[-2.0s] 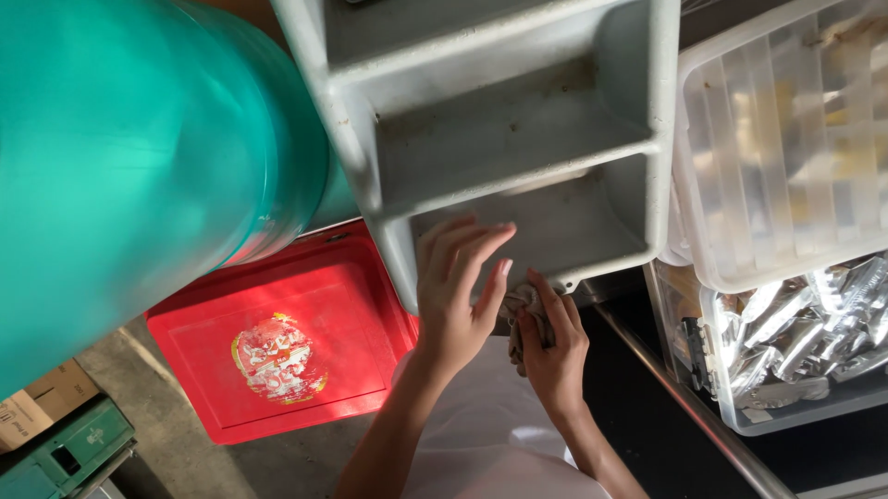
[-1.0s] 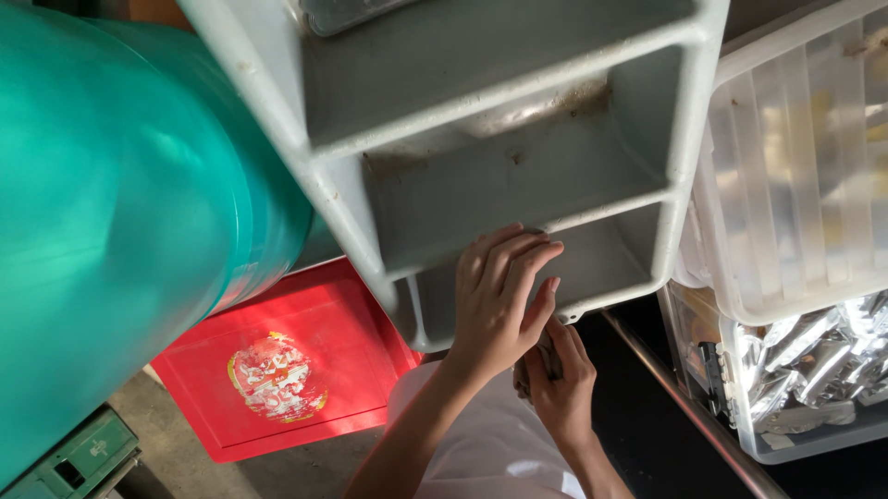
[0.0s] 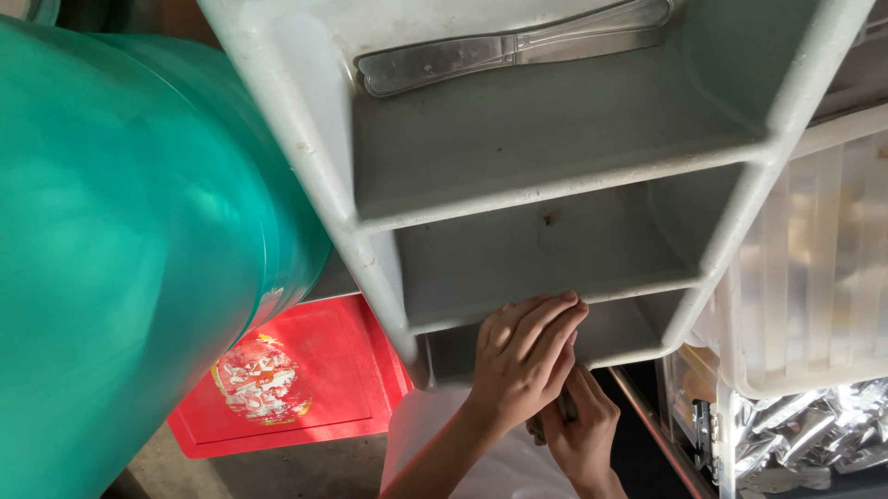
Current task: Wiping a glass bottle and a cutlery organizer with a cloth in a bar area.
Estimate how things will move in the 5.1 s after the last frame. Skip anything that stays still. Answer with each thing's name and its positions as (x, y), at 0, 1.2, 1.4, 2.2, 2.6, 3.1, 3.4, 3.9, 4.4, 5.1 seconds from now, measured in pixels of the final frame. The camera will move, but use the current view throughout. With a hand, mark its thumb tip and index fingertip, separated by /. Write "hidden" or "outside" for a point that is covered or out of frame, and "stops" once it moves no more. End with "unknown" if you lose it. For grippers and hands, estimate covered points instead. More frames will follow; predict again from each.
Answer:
gray cleaning cloth: (558, 408) (590, 313) (596, 311) (595, 313) (594, 311) (589, 302) (585, 301) (569, 408) outside outside
left hand: (569, 331)/(582, 303) (576, 329)/(572, 294) (576, 328)/(574, 293) (574, 331)/(574, 298) (573, 326)/(574, 292) (570, 335)/(566, 290) (575, 323)/(573, 283) (552, 403)/(555, 348) outside outside
right hand: (543, 393)/(550, 359) (596, 325)/(596, 281) (597, 322)/(599, 280) (599, 325)/(601, 282) (600, 323)/(602, 279) (593, 312)/(592, 275) (599, 291)/(593, 249) (566, 419)/(593, 356) outside outside

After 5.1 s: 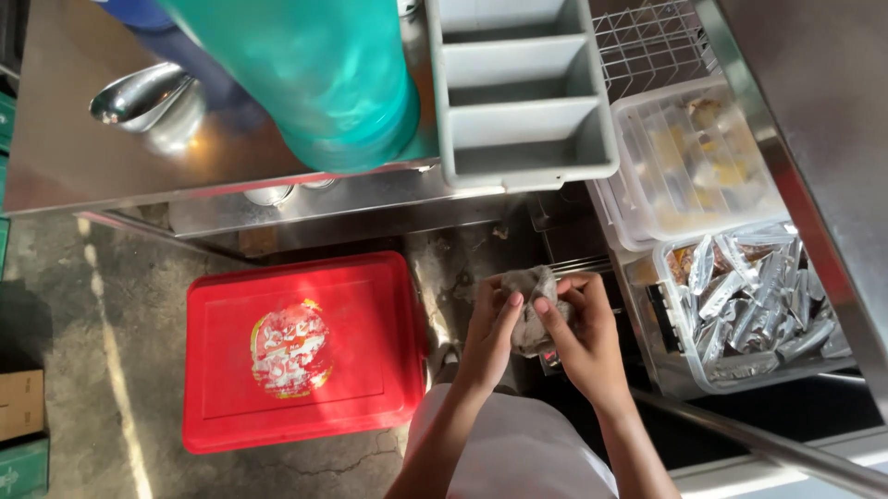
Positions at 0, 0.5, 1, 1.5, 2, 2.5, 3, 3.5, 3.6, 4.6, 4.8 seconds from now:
gray cleaning cloth: (533, 306) (460, 381) outside outside outside outside outside outside outside outside outside
left hand: (520, 293)/(524, 280) (434, 387)/(443, 384) outside/(330, 483) outside outside outside outside outside outside outside outside
right hand: (537, 307)/(553, 295) (437, 410)/(474, 372) outside outside outside outside outside outside outside outside outside

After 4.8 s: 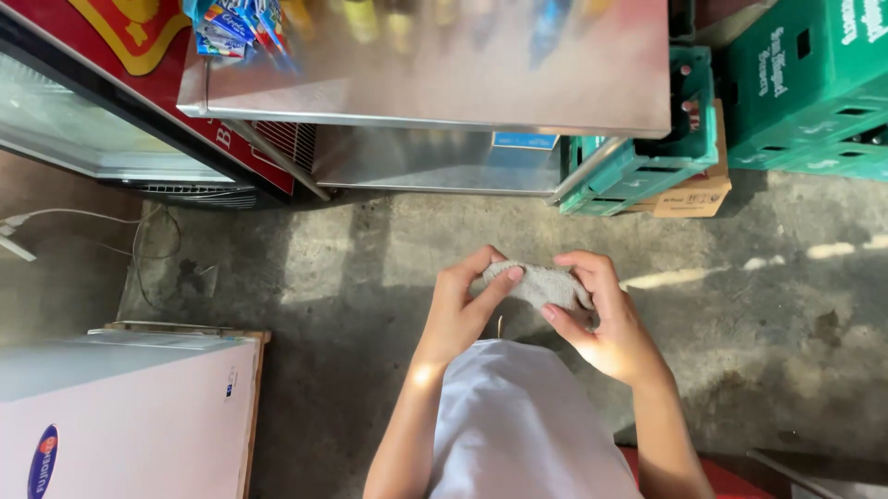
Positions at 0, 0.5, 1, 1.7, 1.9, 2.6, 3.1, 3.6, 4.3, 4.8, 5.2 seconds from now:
gray cleaning cloth: (540, 288) (532, 205) (596, 172) (482, 276) (465, 314) (446, 357) (408, 363) (342, 410) (517, 488) outside outside
left hand: (521, 276)/(514, 284) (541, 212)/(509, 171) (581, 177)/(577, 186) (500, 289)/(472, 275) (478, 324)/(461, 324) (407, 355)/(435, 364) (416, 374)/(394, 378) (341, 443)/(354, 446) outside outside outside
right hand: (543, 311)/(557, 260) (550, 232)/(547, 217) (595, 205)/(580, 136) (492, 273)/(480, 267) (471, 323)/(435, 301) (478, 385)/(424, 342) (401, 354)/(383, 347) (345, 408)/(328, 420) (507, 482)/outside (735, 498)/outside outside

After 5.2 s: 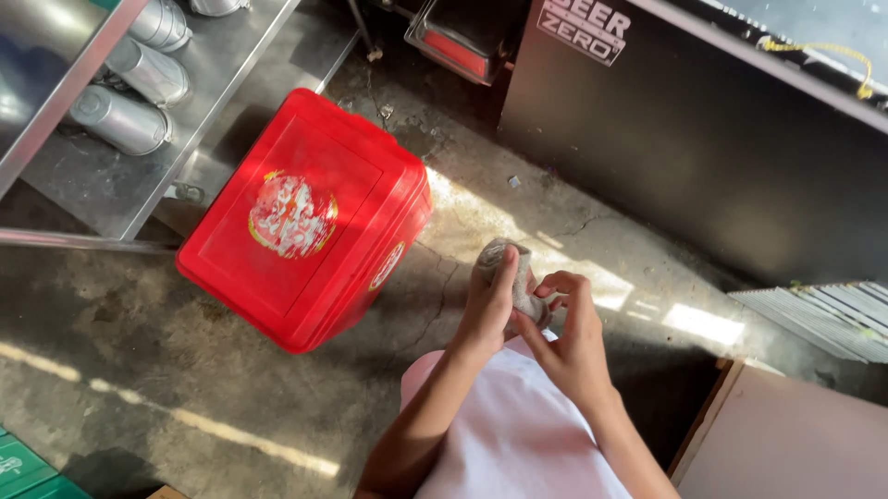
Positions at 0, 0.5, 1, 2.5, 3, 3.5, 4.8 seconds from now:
gray cleaning cloth: (513, 281) (567, 122) outside outside outside outside outside
left hand: (513, 245)/(531, 289) (588, 92)/(562, 87) outside outside outside outside outside
right hand: (513, 312)/(546, 282) (576, 131)/(576, 107) outside outside outside outside outside

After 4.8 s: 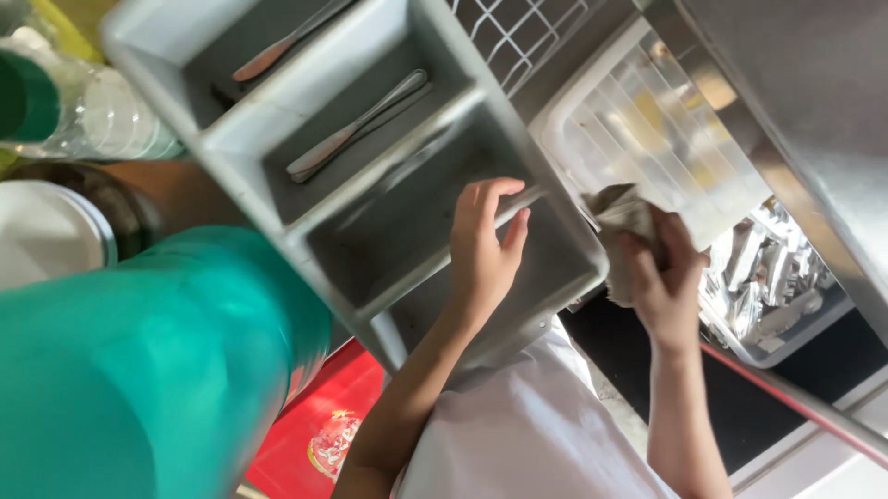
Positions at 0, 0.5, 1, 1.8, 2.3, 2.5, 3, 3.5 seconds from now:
gray cleaning cloth: (629, 241) (538, 165) (538, 231) (498, 235) (492, 254) (486, 262) (490, 263) (509, 268)
left hand: (527, 212)/(522, 188) (529, 208)/(515, 167) (500, 236)/(492, 222) (462, 248)/(454, 241) (472, 251)/(464, 238) (469, 245)/(460, 233) (464, 237)/(464, 232) (471, 256)/(471, 245)
right hand: (614, 234)/(621, 203) (547, 173)/(540, 130) (548, 242)/(537, 208) (508, 241)/(490, 211) (494, 242)/(487, 223) (488, 250)/(480, 235) (487, 245)/(478, 235) (518, 234)/(494, 229)

